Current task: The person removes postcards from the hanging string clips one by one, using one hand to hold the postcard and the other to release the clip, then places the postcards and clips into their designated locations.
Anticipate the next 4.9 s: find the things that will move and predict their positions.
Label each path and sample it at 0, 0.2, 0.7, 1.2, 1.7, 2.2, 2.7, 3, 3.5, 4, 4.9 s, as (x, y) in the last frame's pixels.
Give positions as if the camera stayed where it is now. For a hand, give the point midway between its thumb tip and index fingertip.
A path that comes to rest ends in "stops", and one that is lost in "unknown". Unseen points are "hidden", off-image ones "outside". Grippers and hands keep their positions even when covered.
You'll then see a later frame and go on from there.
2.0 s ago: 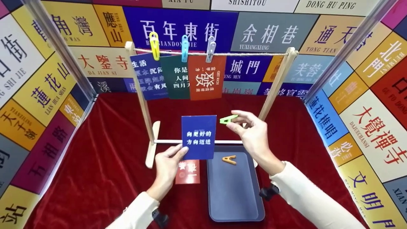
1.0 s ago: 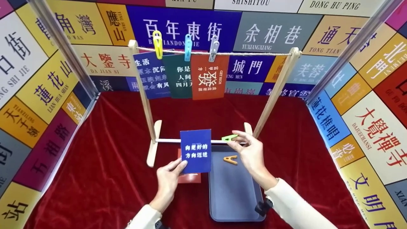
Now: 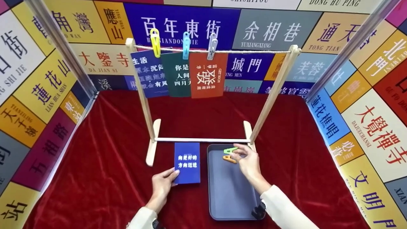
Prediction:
green clothespin: (230, 151) (230, 155) (231, 161) (231, 166) stops
left hand: (182, 166) (182, 167) (183, 167) (184, 167) (183, 167) (183, 166) (183, 166) (181, 165) (180, 159) (185, 157) (187, 149)
right hand: (236, 146) (237, 150) (237, 157) (238, 161) (238, 165) (237, 165) (237, 166) (238, 165) (238, 161) (236, 158) (237, 150)

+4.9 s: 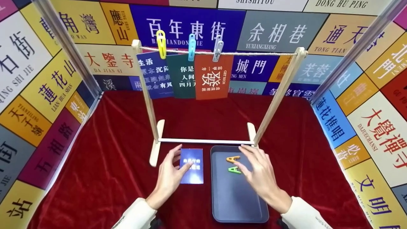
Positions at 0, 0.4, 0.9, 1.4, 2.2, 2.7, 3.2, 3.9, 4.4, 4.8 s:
left hand: (191, 150) (194, 147) (196, 142) (200, 136) (205, 122) (208, 116) (208, 107) (203, 92) (200, 85) (201, 81)
right hand: (241, 152) (242, 148) (239, 142) (235, 137) (233, 121) (233, 112) (231, 102) (229, 80) (226, 60) (225, 44)

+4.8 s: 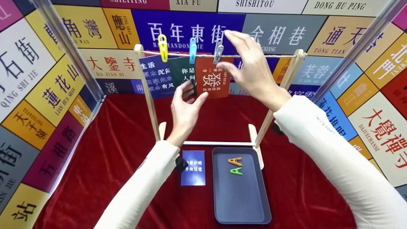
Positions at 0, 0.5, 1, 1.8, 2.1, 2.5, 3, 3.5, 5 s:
red-orange GET RICH postcard: (213, 78) (213, 78) (213, 79) (213, 80) (213, 81) (214, 82) (215, 84) (215, 89) (209, 97)
gray clothespin: (218, 52) (218, 52) (218, 51) (218, 53) (220, 53) (222, 48) (227, 44) (231, 55) (235, 71)
left hand: (202, 84) (203, 82) (205, 84) (205, 88) (203, 88) (203, 89) (203, 92) (203, 97) (198, 106)
right hand: (225, 47) (220, 42) (218, 42) (219, 44) (220, 43) (224, 36) (230, 33) (234, 46) (245, 66)

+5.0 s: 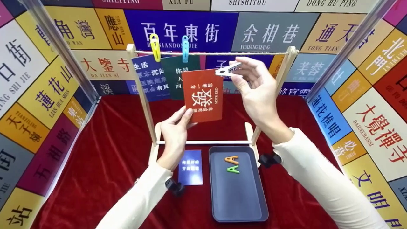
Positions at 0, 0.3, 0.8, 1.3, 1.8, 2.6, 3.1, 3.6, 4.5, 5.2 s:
red-orange GET RICH postcard: (203, 96) (202, 99) (204, 108) (204, 112) (204, 116) (199, 123) (197, 129) (196, 136) (192, 149) (189, 159)
gray clothespin: (228, 69) (228, 77) (229, 90) (231, 98) (230, 105) (228, 119) (227, 128) (226, 136) (224, 152) (226, 161)
left hand: (193, 105) (192, 107) (192, 116) (192, 120) (192, 124) (188, 130) (186, 137) (188, 143) (184, 156) (182, 165)
right hand: (238, 64) (238, 72) (239, 85) (241, 92) (239, 100) (238, 114) (236, 123) (237, 131) (234, 147) (236, 156)

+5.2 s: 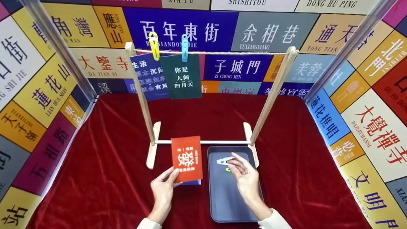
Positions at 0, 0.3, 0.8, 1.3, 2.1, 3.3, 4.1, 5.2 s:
red-orange GET RICH postcard: (187, 159) (187, 162) (188, 168) stops
gray clothespin: (225, 161) (226, 163) (230, 168) (231, 173) (232, 178) stops
left hand: (180, 165) (181, 168) (182, 173) (182, 175) (182, 174) (183, 171) (178, 173) (176, 162)
right hand: (234, 156) (236, 158) (239, 163) (241, 168) (241, 173) (241, 173) (243, 173) (238, 163)

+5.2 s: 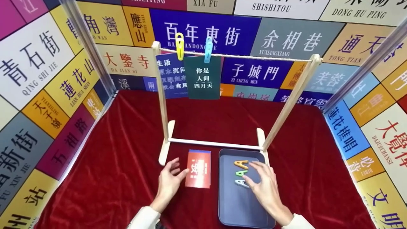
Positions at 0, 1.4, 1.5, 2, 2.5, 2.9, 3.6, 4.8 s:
left hand: (188, 161) (193, 141) (194, 139) (197, 129) (197, 117) (198, 109) (196, 97) (196, 84)
right hand: (250, 167) (243, 143) (242, 141) (239, 133) (235, 124) (232, 113) (228, 94) (215, 48)

